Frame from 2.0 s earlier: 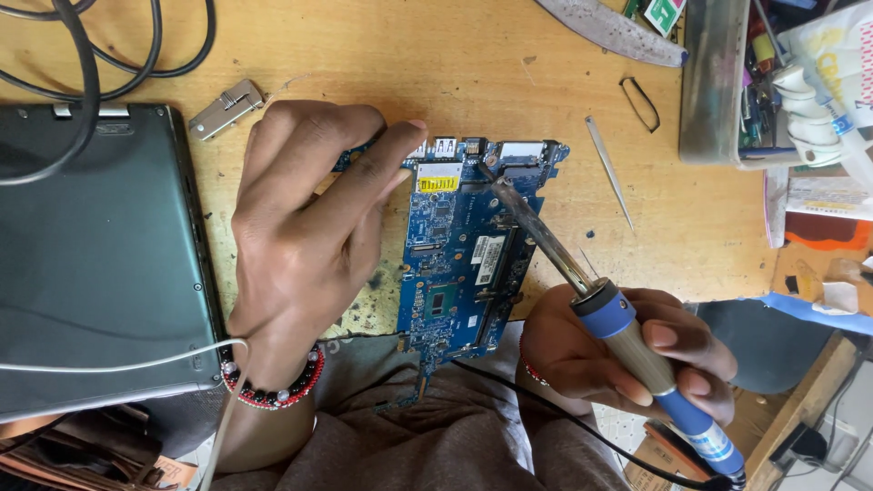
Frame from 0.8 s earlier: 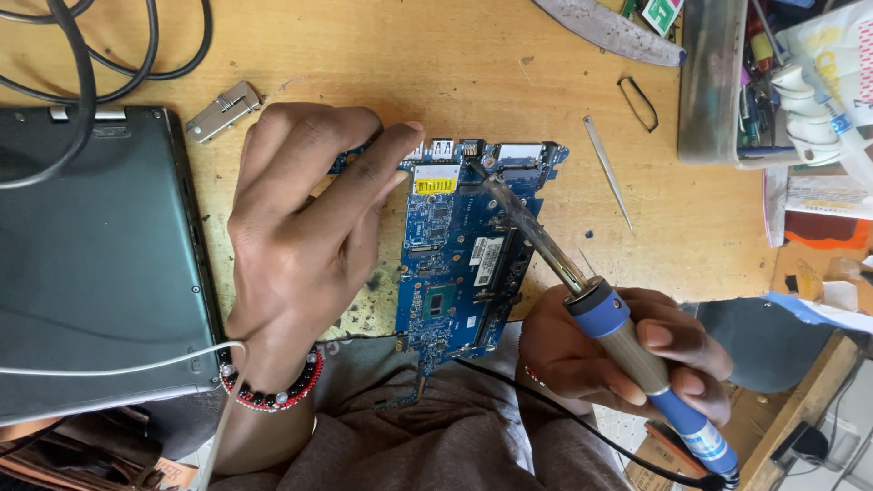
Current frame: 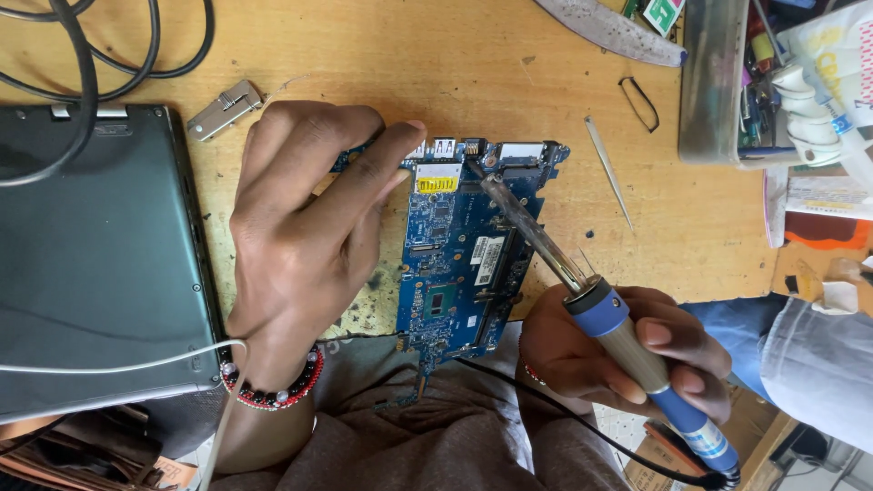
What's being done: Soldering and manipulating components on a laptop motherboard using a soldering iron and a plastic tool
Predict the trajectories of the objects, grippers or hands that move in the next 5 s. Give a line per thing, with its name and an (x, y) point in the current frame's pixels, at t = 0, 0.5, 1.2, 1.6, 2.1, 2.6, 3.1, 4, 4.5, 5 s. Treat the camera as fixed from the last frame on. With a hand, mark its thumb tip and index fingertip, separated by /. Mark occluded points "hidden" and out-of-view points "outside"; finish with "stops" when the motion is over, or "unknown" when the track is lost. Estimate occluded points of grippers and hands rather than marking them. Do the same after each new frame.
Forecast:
right hand: (642, 395)/(673, 379) (649, 395)/(677, 377) (649, 389)/(677, 379) (643, 397)/(673, 377) (644, 392)/(676, 380) (648, 376)/(675, 375) (646, 378)/(679, 375) (642, 376)/(672, 377) (639, 385)/(675, 376) (659, 388)/(689, 384)

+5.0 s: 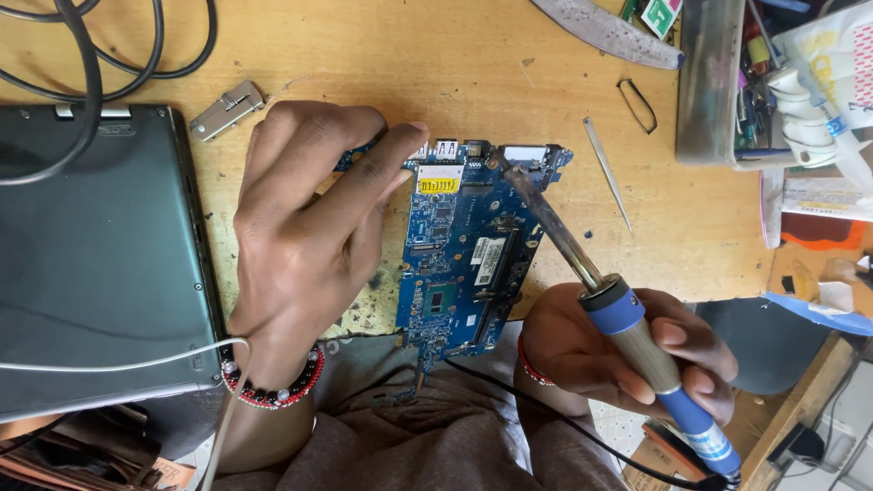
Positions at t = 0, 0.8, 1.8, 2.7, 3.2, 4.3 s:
right hand: (658, 385)/(687, 381) (645, 385)/(677, 382) (647, 392)/(673, 385) stops

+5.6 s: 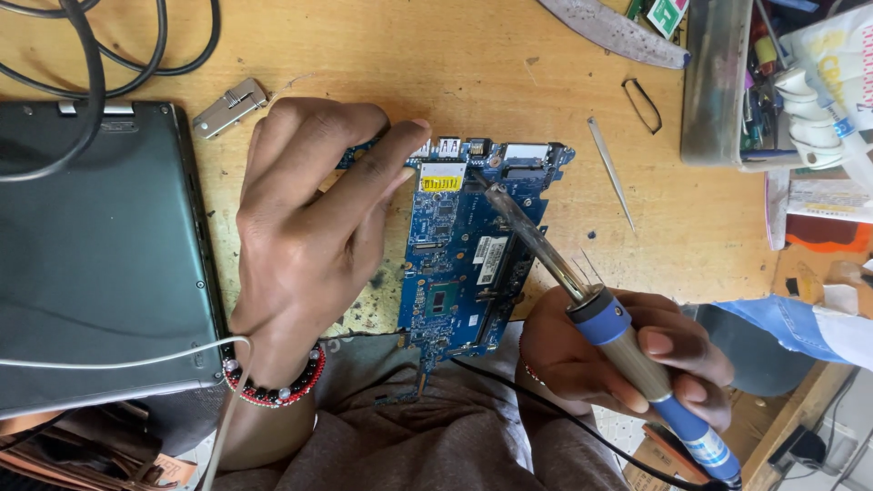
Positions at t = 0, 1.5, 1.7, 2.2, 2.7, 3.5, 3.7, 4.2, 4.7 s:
blue and grey soldering iron: (599, 316) (602, 315) (599, 314) (597, 314) (599, 313) (600, 311) (607, 314) (619, 307) (621, 298)
right hand: (646, 407)/(676, 389) (652, 404)/(680, 379) (650, 404)/(678, 378) (647, 403)/(676, 378) (647, 400)/(673, 383) (655, 404)/(686, 376) (664, 401)/(689, 372) (677, 388)/(706, 373) (670, 375)/(704, 369)

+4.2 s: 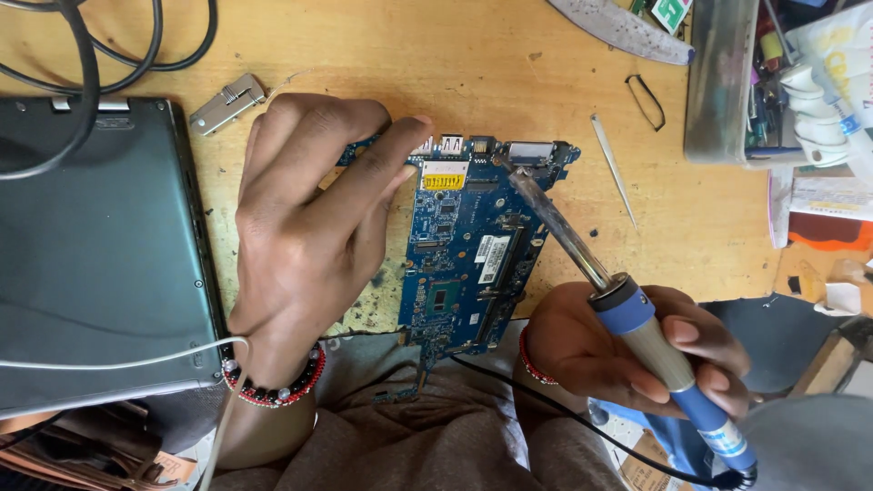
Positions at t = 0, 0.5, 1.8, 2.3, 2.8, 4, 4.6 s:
right hand: (681, 387)/(710, 373) (673, 375)/(707, 368) (651, 383)/(675, 392) (650, 392)/(682, 390) (658, 389)/(681, 388) (661, 392)/(689, 385) (660, 384)/(690, 380)

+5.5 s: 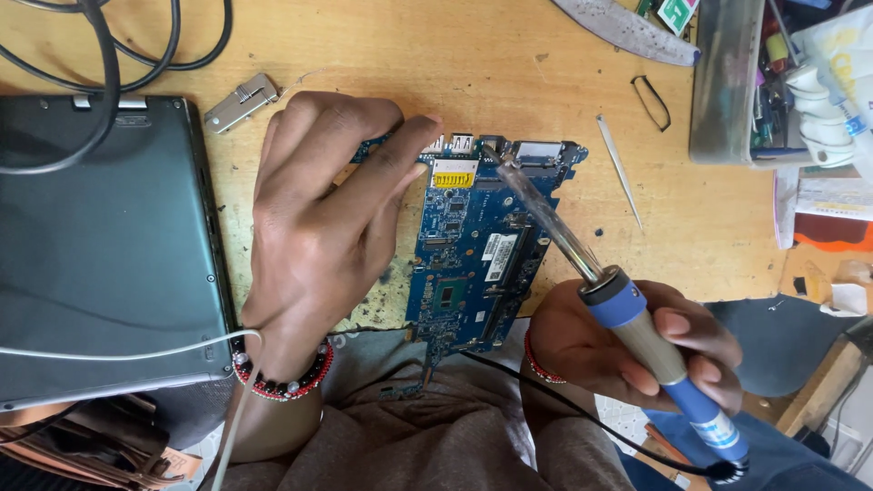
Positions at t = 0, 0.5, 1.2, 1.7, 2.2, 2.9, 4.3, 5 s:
right hand: (658, 385)/(694, 385) (656, 374)/(690, 379) (655, 373)/(685, 379) (656, 373)/(694, 381) (658, 380)/(690, 384) (672, 406)/(694, 402) (681, 389)/(696, 378) (674, 388)/(694, 371)

